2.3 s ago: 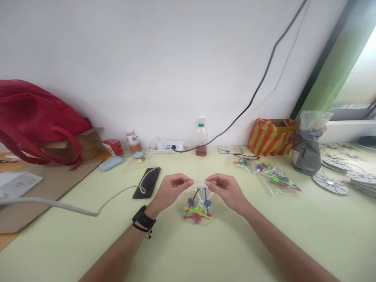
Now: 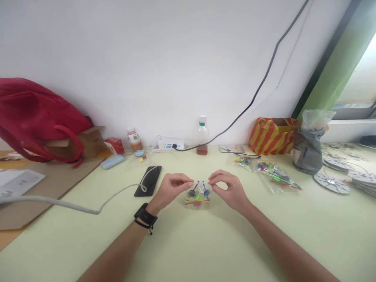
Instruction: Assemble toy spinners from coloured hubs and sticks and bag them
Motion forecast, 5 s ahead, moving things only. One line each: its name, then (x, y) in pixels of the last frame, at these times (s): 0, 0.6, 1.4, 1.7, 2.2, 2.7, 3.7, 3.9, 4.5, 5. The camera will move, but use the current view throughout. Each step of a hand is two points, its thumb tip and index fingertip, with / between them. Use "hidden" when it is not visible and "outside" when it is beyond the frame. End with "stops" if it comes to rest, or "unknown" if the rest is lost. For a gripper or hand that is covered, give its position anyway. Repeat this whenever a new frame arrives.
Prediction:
clear plastic zip bag: (198, 195) (200, 204) (208, 200) (231, 170) (230, 179) (255, 181) (251, 182) stops
black hub: (192, 193) (193, 199) hidden hidden hidden hidden (247, 175) stops
red hub: (197, 204) (199, 215) (208, 211) hidden hidden hidden hidden hidden hidden hidden
yellow stick: (200, 208) (202, 211) (209, 206) hidden hidden hidden hidden hidden hidden hidden
blue hub: (207, 193) (209, 203) (216, 198) hidden hidden hidden (251, 186) stops
blue stick: (206, 191) (208, 200) (216, 196) hidden hidden hidden hidden hidden hidden hidden
left hand: (194, 185)/(195, 185) (199, 187)/(200, 189) (195, 183)/(194, 188) (196, 189)/(199, 182) (196, 193)/(202, 193) (199, 193)/(201, 196) (202, 203)/(203, 181) (200, 201)/(203, 180) (198, 201)/(202, 178) (194, 202)/(201, 176)
right hand: (211, 185)/(208, 187) (206, 187)/(207, 196) (214, 182)/(216, 189) (226, 174)/(225, 180) (221, 189)/(219, 191) (229, 179)/(230, 180) (204, 204)/(201, 180) (202, 202)/(201, 179) (201, 202)/(197, 178) (201, 202)/(197, 180)

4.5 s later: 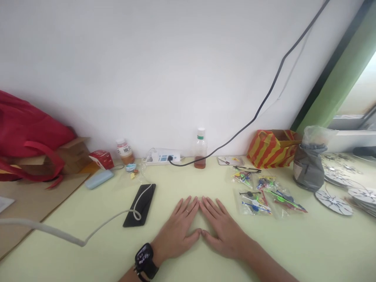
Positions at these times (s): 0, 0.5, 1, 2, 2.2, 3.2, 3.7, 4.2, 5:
clear plastic zip bag: (254, 203) (254, 203) (254, 203) (254, 203) (254, 203) (205, 206) (197, 206) (197, 207) (211, 175)
black hub: (250, 194) (250, 194) (250, 194) (250, 194) (243, 194) (206, 196) (199, 196) (197, 197) (191, 200)
black stick: (248, 194) (248, 194) (248, 194) (248, 194) (242, 195) (204, 196) (200, 196) (198, 197) (191, 201)
red hub: hidden hidden hidden hidden hidden hidden hidden (210, 209) (201, 191)
red stick: hidden hidden hidden hidden hidden hidden (212, 199) (211, 201) (200, 190)
blue hub: (254, 208) (254, 208) (254, 208) (254, 208) (248, 208) (205, 213) (194, 212) (193, 213) (200, 206)
blue stick: hidden hidden hidden hidden hidden (205, 213) (195, 212) (193, 213) (200, 206)
left hand: (198, 231)/(203, 203) (194, 232)/(202, 201) (193, 229)/(201, 203) (195, 229)/(201, 208) (195, 227)/(200, 209) (199, 226)/(202, 205) (191, 217)/(194, 197) (193, 218)/(192, 194) (195, 206)/(196, 194)
right hand: (203, 233)/(198, 203) (202, 231)/(197, 205) (200, 230)/(195, 205) (210, 226)/(201, 210) (221, 211)/(219, 195) (217, 215)/(216, 200) (214, 209)/(211, 205) (211, 212)/(212, 205) (222, 168)/(219, 168)

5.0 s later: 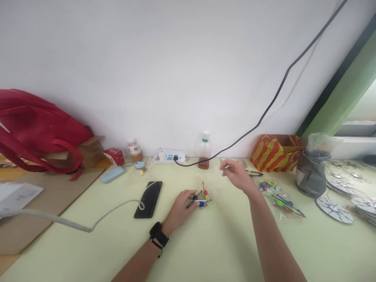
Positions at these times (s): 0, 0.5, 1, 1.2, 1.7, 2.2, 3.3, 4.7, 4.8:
clear plastic zip bag: (214, 175) (250, 169) hidden hidden hidden hidden hidden hidden hidden
black hub: (194, 198) (188, 192) (182, 186) (183, 185) (187, 190) (184, 191) hidden (185, 190) (185, 190)
black stick: (194, 199) (192, 191) (183, 186) (184, 185) (189, 191) (198, 191) hidden (200, 192) (200, 192)
white hub: (194, 202) (194, 201) (204, 209) (208, 212) (209, 213) (209, 213) (192, 192) stops
white stick: (203, 201) (203, 201) (196, 207) (210, 216) (210, 216) (210, 216) (193, 186) (203, 192) (203, 192)
red stick: (204, 190) (204, 190) (204, 190) (204, 190) (204, 190) hidden hidden (218, 171) (212, 177)
yellow hub: hidden (201, 194) (200, 196) (202, 197) (207, 201) (214, 205) stops
blue hub: (201, 204) (201, 204) (211, 208) (215, 210) (217, 212) stops
left hand: (198, 204)/(199, 193) (194, 194)/(193, 191) (184, 188)/(181, 186) (185, 187)/(182, 185) (189, 193)/(189, 189) (187, 195)/(188, 194) (192, 196)/(194, 194) (188, 192)/(190, 185) (189, 192)/(190, 184)
right hand: (224, 171)/(222, 170) (249, 166)/(252, 164) (195, 204)/(194, 203) (202, 205)/(202, 203) (190, 192)/(190, 190) (207, 198)/(202, 198) (195, 190)/(194, 190) (218, 176)/(216, 176) (211, 177)/(210, 177)

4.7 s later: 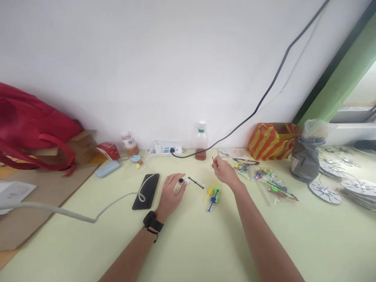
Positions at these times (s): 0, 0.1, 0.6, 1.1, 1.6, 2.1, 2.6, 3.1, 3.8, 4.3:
red hub: hidden hidden (186, 183) (180, 189) stops
red stick: (214, 161) (208, 168) (187, 179) (192, 182) (196, 185) (201, 188) stops
yellow hub: (211, 192) (211, 192) (211, 192) (211, 192) (206, 189) (201, 186) (197, 183) (191, 190) (187, 187) (187, 187)
yellow stick: (209, 194) (209, 194) (209, 194) (209, 194) (209, 194) (209, 193) (198, 184) (205, 172) (205, 183) (205, 183)
green hub: (216, 194) (216, 194) (216, 194) (216, 194) (216, 194) (216, 194) (216, 194) (216, 194) (219, 191) (188, 185)
green stick: (217, 195) (217, 195) (217, 195) (217, 195) (217, 195) (217, 195) (217, 195) (217, 195) (220, 192) (189, 183)
left hand: (184, 182)/(186, 175) (185, 183)/(186, 175) (187, 187)/(187, 187) (180, 190)/(181, 190) (181, 187)/(183, 181) (181, 188)/(185, 179) (187, 188)/(190, 177) (190, 192)/(192, 189) (180, 188)/(185, 177) (188, 188)/(190, 183)
right hand: (214, 166)/(212, 167) (207, 167)/(206, 167) (189, 185)/(188, 184) (200, 179)/(200, 179) (200, 181)/(197, 181) (214, 195)/(211, 193) (200, 183)/(198, 182) (204, 175)/(200, 174) (220, 190)/(217, 188) (192, 185)/(190, 183)

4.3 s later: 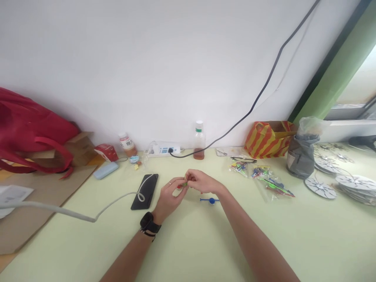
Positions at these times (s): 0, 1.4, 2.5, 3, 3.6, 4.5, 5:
green hub: (186, 184) (178, 193) hidden (179, 193) stops
green stick: (187, 182) hidden hidden (207, 181) hidden hidden (203, 183)
blue hub: (211, 201) (211, 200) (190, 197) (184, 192) stops
blue stick: (210, 200) (211, 201) (202, 171) (199, 187) stops
left hand: (186, 187)/(188, 183) (178, 195)/(179, 188) (190, 198)/(191, 199) (186, 194)/(188, 178) stops
right hand: (190, 185)/(188, 182) (214, 206)/(212, 201) (202, 177)/(198, 176) (213, 182)/(209, 179) (212, 178)/(209, 177) (209, 179)/(207, 177) (208, 179)/(205, 180)

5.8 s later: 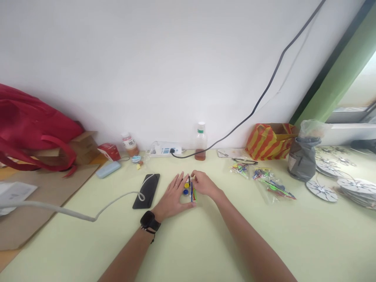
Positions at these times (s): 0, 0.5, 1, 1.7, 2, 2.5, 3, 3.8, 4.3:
clear plastic zip bag: (240, 168) (240, 168) (240, 168) (240, 168) (240, 168) (230, 178) (217, 182) (226, 178) (232, 156)
bunch of coloured toy spinners: (240, 168) (240, 168) (240, 168) (240, 168) (240, 168) (230, 178) (219, 183) (226, 178) (218, 183)
left hand: (194, 204)/(189, 176) (194, 200)/(188, 174) (192, 195)/(184, 174) (194, 198)/(183, 174) (192, 191)/(184, 170) (216, 181)/(213, 168) (216, 177)/(214, 170) (210, 185)/(206, 178) (214, 192)/(213, 181)
right hand: (193, 180)/(190, 178) (194, 179)/(189, 177) (193, 186)/(191, 180) (193, 183)/(189, 180) (216, 169)/(213, 165) (232, 170)/(232, 168) (218, 179)/(217, 173) (229, 169)/(231, 172) (240, 149)/(242, 149)

